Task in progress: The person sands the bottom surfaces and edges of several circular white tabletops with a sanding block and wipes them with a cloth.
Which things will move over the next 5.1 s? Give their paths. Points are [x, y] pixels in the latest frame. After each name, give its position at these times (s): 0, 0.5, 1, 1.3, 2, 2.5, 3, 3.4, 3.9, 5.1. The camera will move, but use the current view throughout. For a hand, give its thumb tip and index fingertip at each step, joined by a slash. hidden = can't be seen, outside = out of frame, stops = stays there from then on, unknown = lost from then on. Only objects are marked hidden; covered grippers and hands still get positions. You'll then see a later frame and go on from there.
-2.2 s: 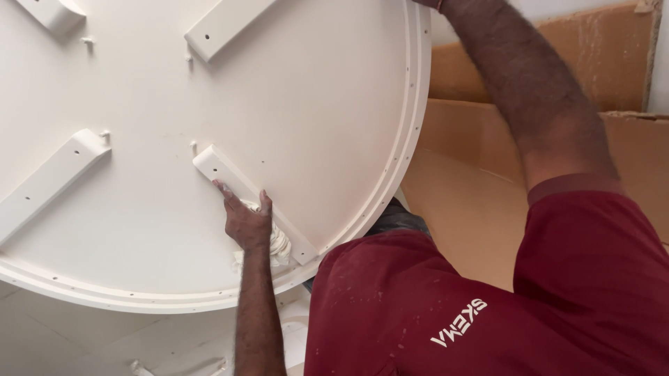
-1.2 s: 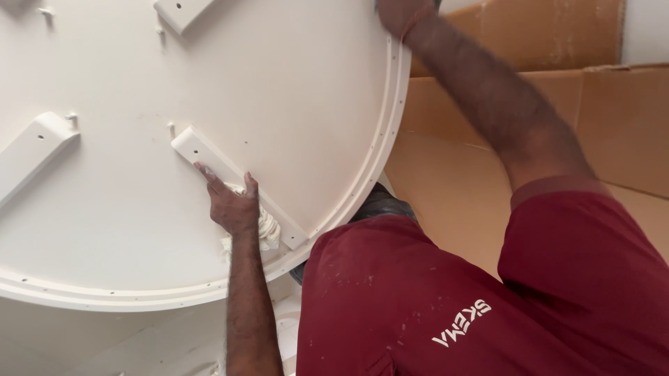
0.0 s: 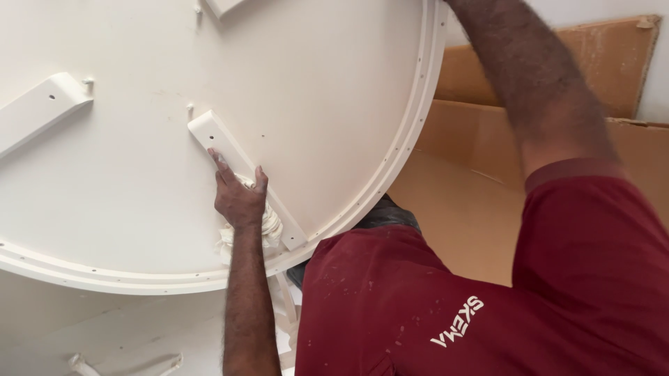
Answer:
gray sanding pad: [387, 142] [423, 82] [387, 110] [366, 127] [314, 168] [307, 197] [270, 150] [233, 93] [364, 10] [249, 52]
crumpled white cloth: [257, 223] [258, 231] [258, 233] [257, 235] [257, 232] [253, 233] [247, 240] [250, 246] [250, 238] [249, 235]

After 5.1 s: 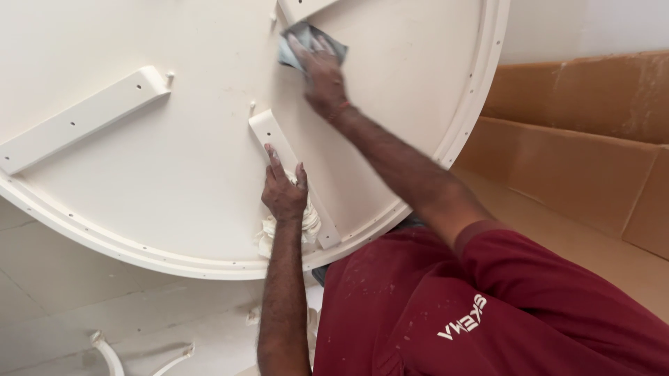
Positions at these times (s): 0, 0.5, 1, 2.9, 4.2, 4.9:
gray sanding pad: [310, 49] [348, 33] [381, 20] outside [293, 15] [309, 57]

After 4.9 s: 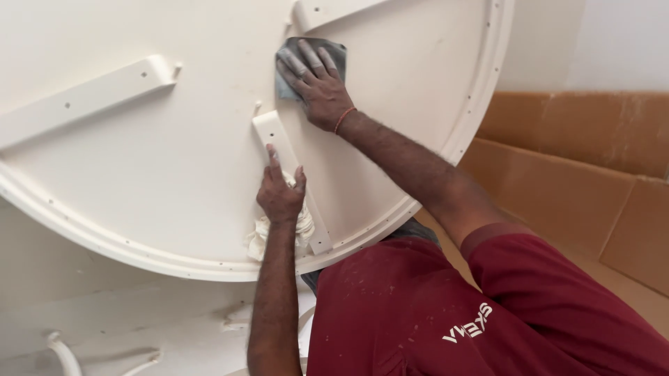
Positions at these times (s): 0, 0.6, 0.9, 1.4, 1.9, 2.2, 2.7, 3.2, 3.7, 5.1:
gray sanding pad: [310, 67] [342, 64] [410, 38] [414, 140] [423, 139] [428, 139] [441, 57] [360, 185] [340, 171] hidden
right hand: [301, 89]/[278, 63] [326, 87]/[318, 53] [392, 59]/[395, 28] [399, 149]/[403, 124] [433, 50]/[435, 53] [409, 145]/[421, 119] [437, 67]/[440, 59] [357, 195]/[342, 181] [347, 178]/[327, 161] unknown

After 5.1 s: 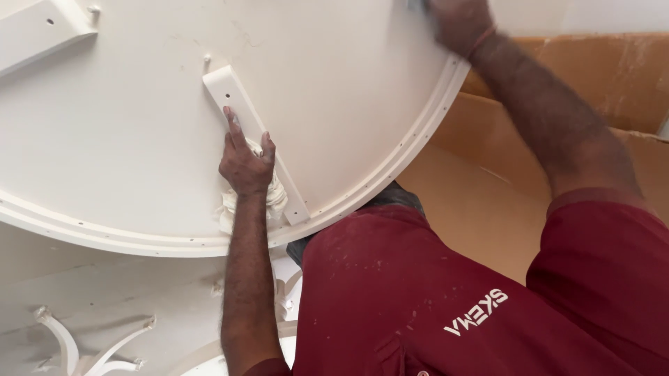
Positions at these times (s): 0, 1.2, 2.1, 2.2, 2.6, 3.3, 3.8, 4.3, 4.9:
gray sanding pad: hidden [430, 65] [361, 141] [354, 150] [323, 183] [347, 148] [294, 141] [297, 139] [292, 218]
crumpled white cloth: [259, 200] [256, 201] [258, 192] [254, 191] [249, 207] [258, 206] [255, 205] [255, 232] [274, 320]
left hand: [267, 138]/[228, 113] [264, 136]/[224, 111] [264, 131]/[226, 107] [264, 133]/[225, 108] [261, 139]/[219, 114] [264, 138]/[224, 114] [261, 139]/[220, 113] [283, 166]/[237, 142] [260, 299]/[236, 294]

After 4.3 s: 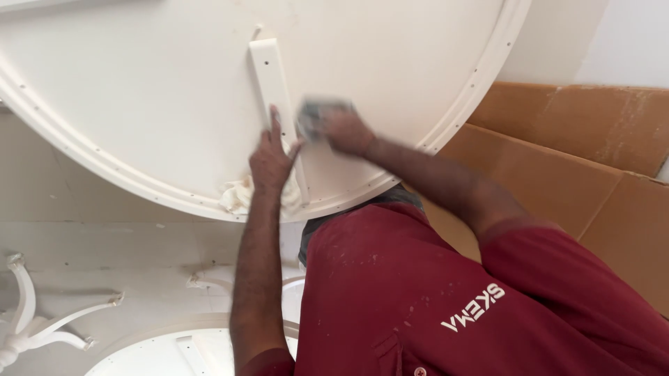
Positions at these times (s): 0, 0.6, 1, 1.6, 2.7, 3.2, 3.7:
gray sanding pad: [322, 119] [300, 192] [306, 143] [310, 91] [63, 71] [130, 141] outside
crumpled white cloth: [261, 194] [253, 297] [258, 319] [218, 324] [67, 320] outside outside
left hand: [303, 140]/[269, 105] [246, 271]/[224, 260] [235, 300]/[220, 295] [186, 300]/[172, 298] [30, 299]/[23, 295] outside outside
right hand: [328, 124]/[302, 117] [301, 206]/[281, 198] [283, 161]/[288, 156] [291, 106]/[297, 106] [74, 87]/[54, 67] [121, 146]/[119, 138] outside

